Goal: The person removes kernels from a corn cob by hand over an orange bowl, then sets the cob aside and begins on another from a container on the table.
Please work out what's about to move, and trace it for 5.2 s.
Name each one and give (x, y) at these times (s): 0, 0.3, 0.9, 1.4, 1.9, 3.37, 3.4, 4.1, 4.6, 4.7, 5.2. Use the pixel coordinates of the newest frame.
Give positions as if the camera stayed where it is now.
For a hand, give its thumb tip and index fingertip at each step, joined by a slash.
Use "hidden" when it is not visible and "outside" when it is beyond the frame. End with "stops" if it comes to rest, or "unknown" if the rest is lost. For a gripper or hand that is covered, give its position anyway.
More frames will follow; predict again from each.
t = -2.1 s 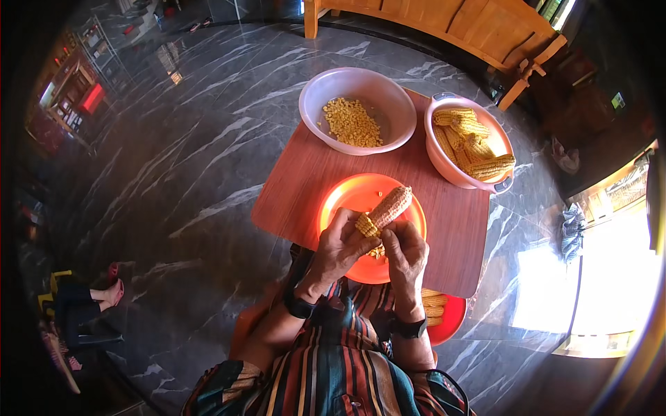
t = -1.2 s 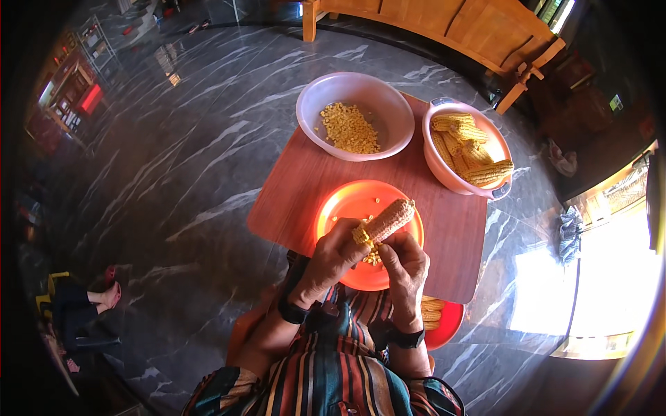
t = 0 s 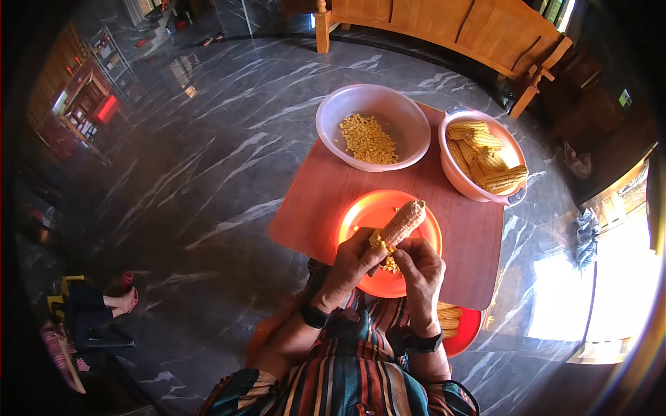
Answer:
partly shelled corn cob: (393, 232) (396, 231) (381, 220) (393, 233) (388, 228) (392, 230) (391, 231) (388, 227) (386, 227) (390, 229) (393, 230)
left hand: (383, 246)/(386, 240) (385, 251)/(385, 238) (364, 233)/(374, 233) (386, 253)/(380, 237) (378, 242)/(379, 238) (373, 236)/(376, 235) (374, 238)/(377, 236) (373, 234)/(376, 235) (368, 230)/(372, 234) (376, 237)/(376, 234) (384, 247)/(380, 238)
right hand: (399, 251)/(400, 248) (402, 244)/(398, 248) (404, 243)/(405, 249) (398, 250)/(399, 250) (408, 244)/(403, 248) (396, 250)/(401, 247) (393, 250)/(398, 248) (411, 244)/(404, 250) (405, 245)/(408, 247) (401, 248)/(404, 247) (399, 245)/(396, 249)

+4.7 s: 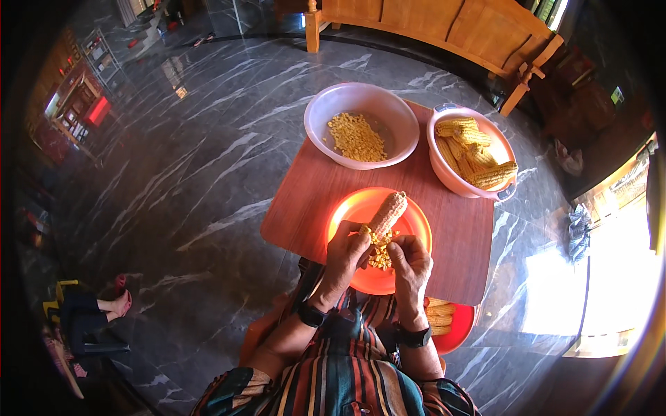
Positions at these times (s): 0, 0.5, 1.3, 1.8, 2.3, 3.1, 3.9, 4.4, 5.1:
partly shelled corn cob: (380, 226) (383, 227) (393, 226) (386, 226) (378, 209) (401, 211) (396, 204) (397, 207) (399, 210)
left hand: (366, 234)/(367, 231) (374, 243)/(370, 235) (377, 235)/(379, 236) (377, 245)/(372, 240) (358, 212)/(368, 219) (391, 221)/(388, 219) (374, 204)/(380, 211) (378, 210)/(385, 216) (387, 217)/(386, 219)
right hand: (391, 244)/(395, 244) (389, 242)/(386, 246) (388, 251)/(396, 245) (393, 244)/(392, 246) (398, 239)/(398, 240) (408, 226)/(409, 228) (409, 228)/(409, 229) (403, 229)/(408, 223) (408, 224)/(411, 224)

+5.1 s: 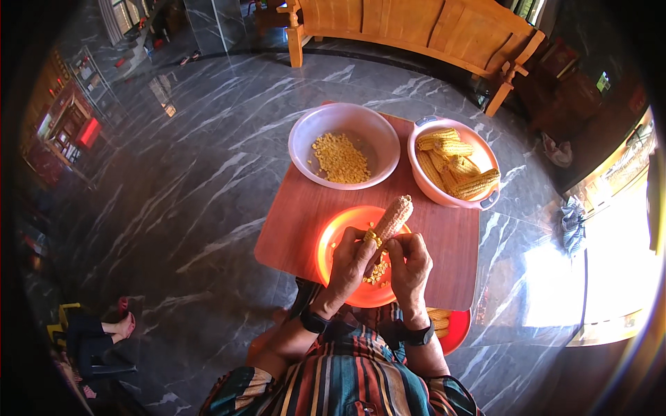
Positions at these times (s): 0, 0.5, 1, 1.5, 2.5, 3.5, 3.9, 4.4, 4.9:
left hand: (371, 240)/(370, 240) (357, 230)/(363, 233) (355, 236)/(363, 236) (366, 235)/(365, 234) (367, 240)/(369, 232) (382, 252)/(371, 236) (380, 249)/(372, 234) (382, 257)/(372, 236) (373, 246)/(370, 238)
right hand: (391, 243)/(394, 243) (397, 251)/(401, 252) (380, 252)/(379, 257) (382, 250)/(380, 257) (389, 249)/(392, 246) (397, 242)/(392, 248) (395, 247)/(392, 247) (394, 253)/(393, 255) (399, 247)/(390, 254)

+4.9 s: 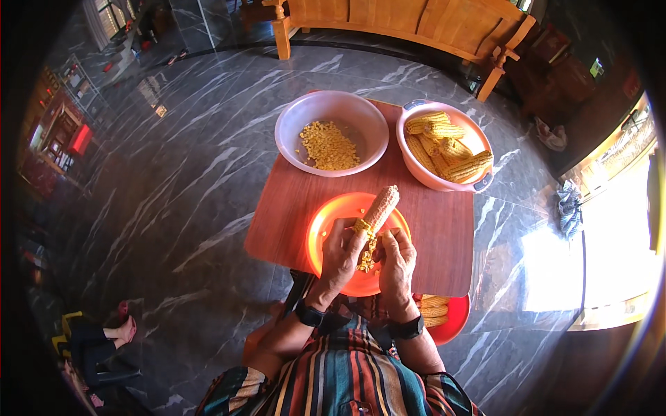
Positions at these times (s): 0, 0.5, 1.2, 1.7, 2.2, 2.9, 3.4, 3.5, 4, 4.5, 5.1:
right hand: (390, 231)/(381, 240) (384, 236)/(385, 228) (378, 240)/(378, 229) (381, 232)/(382, 230) (385, 232)/(384, 234) (381, 234)/(375, 240) (382, 228)/(379, 237) (387, 227)/(383, 235) (376, 237)/(378, 234) (387, 232)/(382, 238) (395, 235)/(393, 239)

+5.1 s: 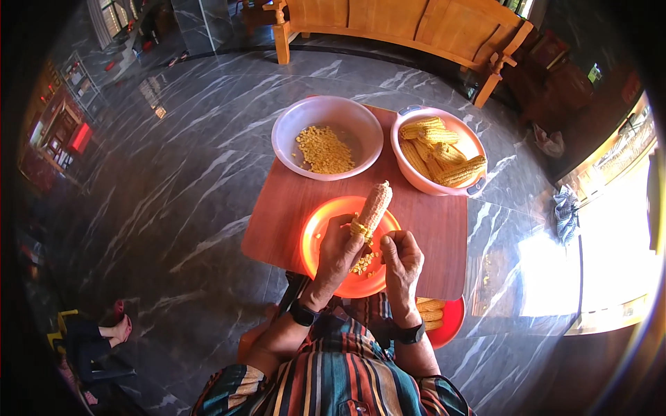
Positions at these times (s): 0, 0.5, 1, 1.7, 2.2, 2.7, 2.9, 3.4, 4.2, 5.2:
left hand: (359, 231)/(356, 221) (363, 244)/(358, 229) (357, 234)/(356, 224) (362, 237)/(358, 226) (346, 226)/(354, 224) (347, 228)/(355, 229) (353, 233)/(355, 227) (351, 232)/(353, 229) (355, 232)/(355, 230) (341, 221)/(351, 228)
right hand: (387, 238)/(385, 242) (376, 246)/(377, 246) (383, 234)/(376, 241) (376, 238)/(374, 241) (381, 233)/(376, 242) (367, 238)/(368, 237) (370, 239)/(369, 240) (370, 231)/(365, 236) (367, 240)/(369, 240) (372, 239)/(371, 242)

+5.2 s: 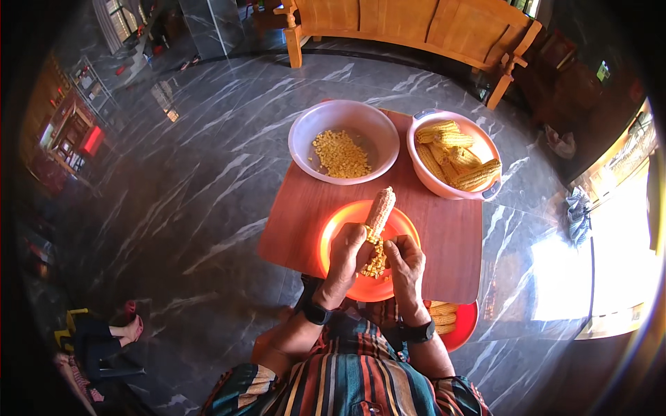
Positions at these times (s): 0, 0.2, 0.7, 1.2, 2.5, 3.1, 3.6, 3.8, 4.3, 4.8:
right hand: (389, 242)/(388, 245) (383, 245)/(383, 245) (384, 238)/(382, 244) (393, 243)/(404, 237) (393, 245)/(388, 250) (383, 246)/(379, 253) (380, 251)/(382, 248) (388, 246)/(393, 246) stops

